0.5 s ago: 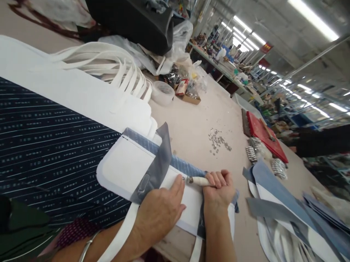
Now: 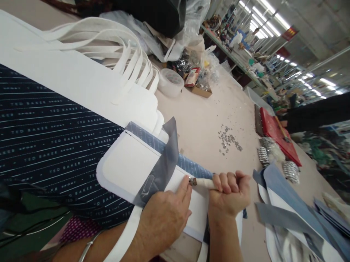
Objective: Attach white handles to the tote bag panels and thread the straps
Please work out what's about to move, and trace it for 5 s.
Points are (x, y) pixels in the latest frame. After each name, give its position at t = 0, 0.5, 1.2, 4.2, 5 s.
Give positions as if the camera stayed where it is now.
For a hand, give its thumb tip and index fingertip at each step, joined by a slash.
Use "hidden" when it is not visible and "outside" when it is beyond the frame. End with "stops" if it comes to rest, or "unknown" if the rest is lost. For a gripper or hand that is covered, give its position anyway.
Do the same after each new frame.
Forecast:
navy and white tote bag panel with handle: (170, 182) (170, 184) (170, 185) (304, 210) (340, 210)
white-handled metal-tipped hand tool: (210, 184) (211, 186) (198, 170) hidden hidden
small silver metal fasteners: hidden hidden hidden (166, 224) (119, 181)
left hand: (187, 210)/(190, 185) (188, 211)/(191, 185) (187, 210)/(187, 189) (174, 225)/(192, 176) (124, 180)/(135, 138)
right hand: (248, 173)/(239, 177) (255, 179)/(242, 182) (192, 143)/(185, 154) (248, 187)/(247, 180) (116, 189)/(109, 187)

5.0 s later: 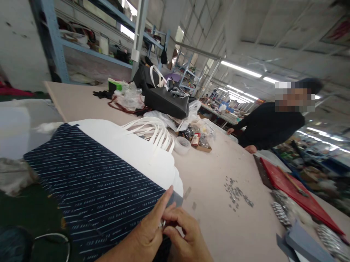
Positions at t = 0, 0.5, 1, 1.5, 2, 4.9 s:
navy and white tote bag panel with handle: (101, 182) (101, 182) (119, 186) (161, 252) outside outside
left hand: (163, 225)/(173, 190) (144, 193)/(153, 181) (103, 234)/(124, 219) (116, 209)/(122, 202) (187, 229)/(185, 215) outside
right hand: (166, 226)/(161, 226) (176, 191)/(175, 191) (170, 183)/(166, 187) (248, 230)/(242, 229) outside (243, 214)/(239, 214)

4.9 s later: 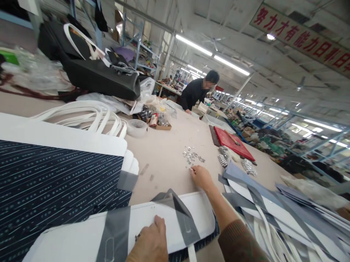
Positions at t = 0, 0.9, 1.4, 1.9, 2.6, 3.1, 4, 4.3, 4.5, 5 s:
navy and white tote bag panel with handle: (137, 233) (147, 241) (148, 243) (152, 243) (151, 242) (146, 243) (148, 243) (147, 245) (149, 244) (150, 241)
white-handled metal-tipped hand tool: (229, 211) (229, 211) (229, 211) (229, 211) (229, 211) (224, 203) (178, 207) (177, 206) (175, 204) (170, 203)
left hand: (157, 238)/(163, 220) outside/(174, 236) outside unknown
right hand: (193, 171)/(191, 172) (170, 210)/(168, 214) (170, 214)/(165, 213) (166, 210)/(169, 213) (164, 213)/(165, 211) (222, 200)/(224, 197) (198, 185)/(196, 194) (197, 185)/(195, 191) (197, 183)/(193, 188) (195, 184)/(189, 192)

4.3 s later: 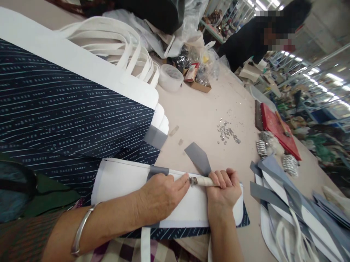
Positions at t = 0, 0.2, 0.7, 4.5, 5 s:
navy and white tote bag panel with handle: (170, 200) (172, 198) (175, 200) (320, 214) (302, 210)
white-handled metal-tipped hand tool: (207, 181) (206, 180) (209, 182) hidden (261, 208)
small silver metal fasteners: hidden hidden hidden (166, 201) (153, 171)
left hand: (178, 194)/(190, 183) (178, 195)/(189, 184) (179, 194)/(186, 187) (173, 150)/(197, 159) (144, 130)/(172, 134)
right hand: (236, 168)/(232, 174) (239, 167)/(233, 171) (247, 172)/(236, 178) (257, 194)/(249, 187) (177, 187)/(175, 177)

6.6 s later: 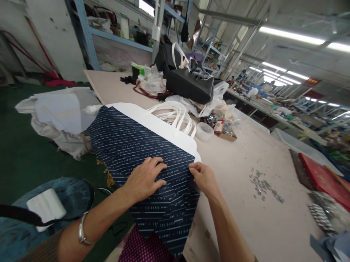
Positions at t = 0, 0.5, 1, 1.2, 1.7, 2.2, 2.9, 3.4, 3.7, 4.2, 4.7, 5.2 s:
navy and white tote bag panel with handle: (148, 160) (153, 166) (208, 257) outside outside outside (219, 259) (219, 261) outside outside (263, 248) (218, 232)
left hand: (163, 181)/(167, 169) (153, 174)/(162, 159) (181, 222)/(188, 203) (205, 204)/(205, 192) (216, 211)/(211, 198) unknown
right hand: (190, 168)/(189, 168) (204, 161)/(203, 161) unknown

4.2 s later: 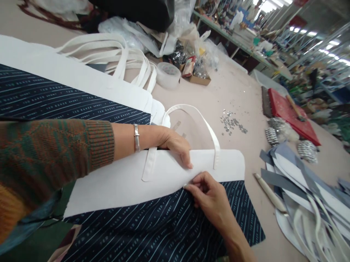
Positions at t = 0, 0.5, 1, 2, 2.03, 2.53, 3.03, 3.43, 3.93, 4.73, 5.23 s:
navy and white tote bag panel with handle: (167, 204) (206, 169) (178, 171) (175, 167) (175, 167) (175, 169) (176, 173) (179, 173) (179, 173) (177, 173) (166, 169)
left hand: (192, 170)/(186, 173) (196, 181)/(197, 184) (186, 203)/(188, 174) (192, 205)/(190, 174) (192, 205)/(190, 174) (166, 243)/(165, 243) unknown
right hand: (186, 184)/(193, 187) (289, 181)/(285, 180) (230, 137)/(225, 137) (191, 158)/(189, 164) (191, 158)/(189, 164) (192, 159)/(191, 165) (193, 159)/(189, 162) (194, 158)/(190, 160) (193, 158)/(189, 162) (193, 157)/(189, 161) (246, 165)/(244, 161)

